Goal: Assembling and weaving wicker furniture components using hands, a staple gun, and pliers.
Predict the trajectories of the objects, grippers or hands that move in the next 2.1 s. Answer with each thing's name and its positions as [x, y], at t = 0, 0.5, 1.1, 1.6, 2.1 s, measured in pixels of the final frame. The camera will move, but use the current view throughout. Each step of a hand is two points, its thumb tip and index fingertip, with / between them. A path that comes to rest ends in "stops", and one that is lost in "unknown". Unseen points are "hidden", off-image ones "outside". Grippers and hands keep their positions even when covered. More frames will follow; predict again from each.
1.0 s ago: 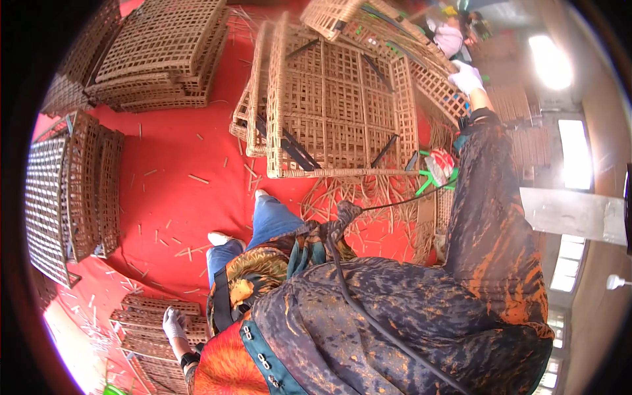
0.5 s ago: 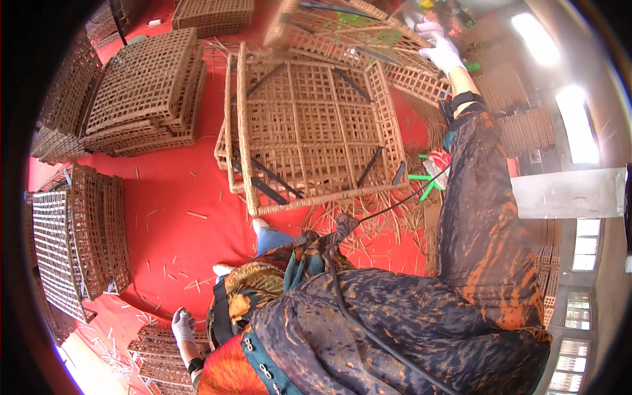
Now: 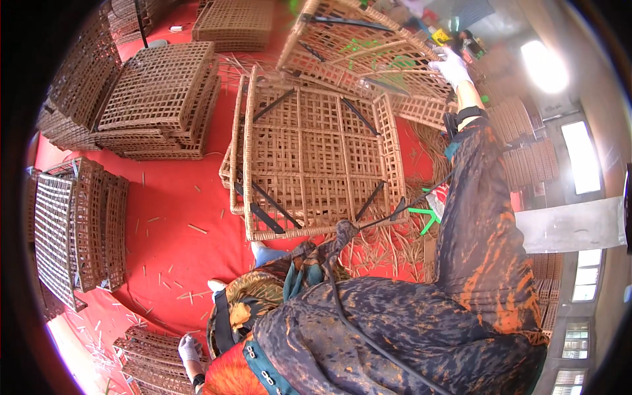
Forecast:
woven wicker panel with folded edge: [363, 51] [368, 62] [365, 70] [368, 71] [346, 132]
left hand: [187, 335]/[188, 332] [176, 314]/[177, 311] [177, 305]/[178, 301] [172, 295]/[174, 293] [226, 166]/[231, 166]
right hand: [428, 65]/[432, 52] [433, 68]/[438, 55] [435, 78]/[441, 65] [444, 104]/[453, 93] [397, 206]/[406, 176]

